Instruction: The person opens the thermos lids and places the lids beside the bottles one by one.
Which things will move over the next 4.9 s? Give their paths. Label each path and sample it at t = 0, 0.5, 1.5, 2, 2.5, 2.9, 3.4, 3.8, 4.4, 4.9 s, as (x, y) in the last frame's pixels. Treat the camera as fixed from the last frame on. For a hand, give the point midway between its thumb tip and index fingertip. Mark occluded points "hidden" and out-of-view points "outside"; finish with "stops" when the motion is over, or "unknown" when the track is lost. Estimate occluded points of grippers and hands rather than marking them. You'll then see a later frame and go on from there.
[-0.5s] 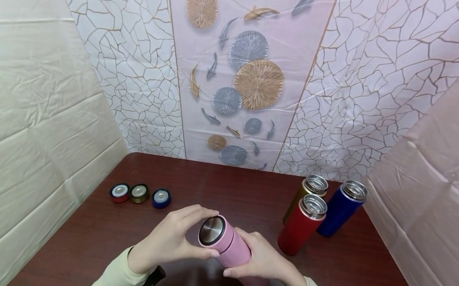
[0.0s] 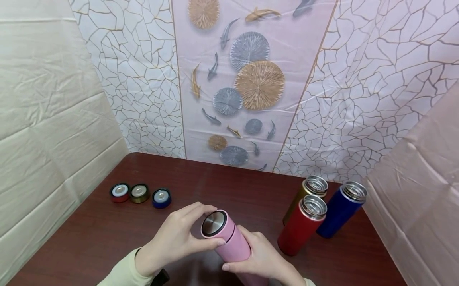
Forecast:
pink thermos lid: (217, 226) (214, 235) (212, 233) (209, 228) (210, 231) (209, 236) (206, 241) (202, 241) (202, 245) (209, 237)
left hand: (225, 226) (221, 235) (222, 236) (218, 232) (227, 231) (217, 237) (217, 243) (212, 246) (209, 240) (219, 247)

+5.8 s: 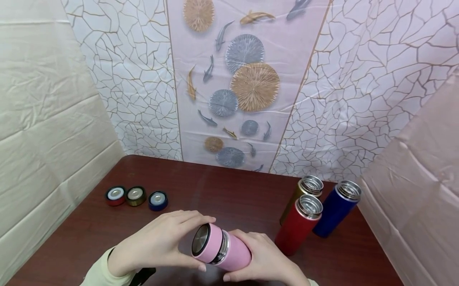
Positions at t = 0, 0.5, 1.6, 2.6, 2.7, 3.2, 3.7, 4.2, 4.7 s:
pink thermos lid: (206, 242) (207, 241) (184, 202) (165, 187) (169, 189) (182, 202) (180, 204) stops
left hand: (216, 243) (215, 243) (194, 200) (175, 187) (177, 189) (189, 202) (188, 204) stops

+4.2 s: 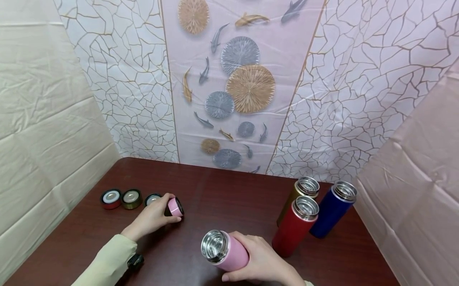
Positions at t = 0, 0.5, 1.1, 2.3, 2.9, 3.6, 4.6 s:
pink thermos bottle: (232, 254) (233, 254) (234, 254) (306, 255) (358, 231) (343, 232) (341, 236)
pink thermos lid: (175, 207) (174, 207) (174, 202) (170, 202) stops
left hand: (183, 207) (181, 206) (180, 202) (175, 202) stops
right hand: (227, 255) (227, 255) (228, 255) (298, 251) (348, 221) (341, 221) (338, 228)

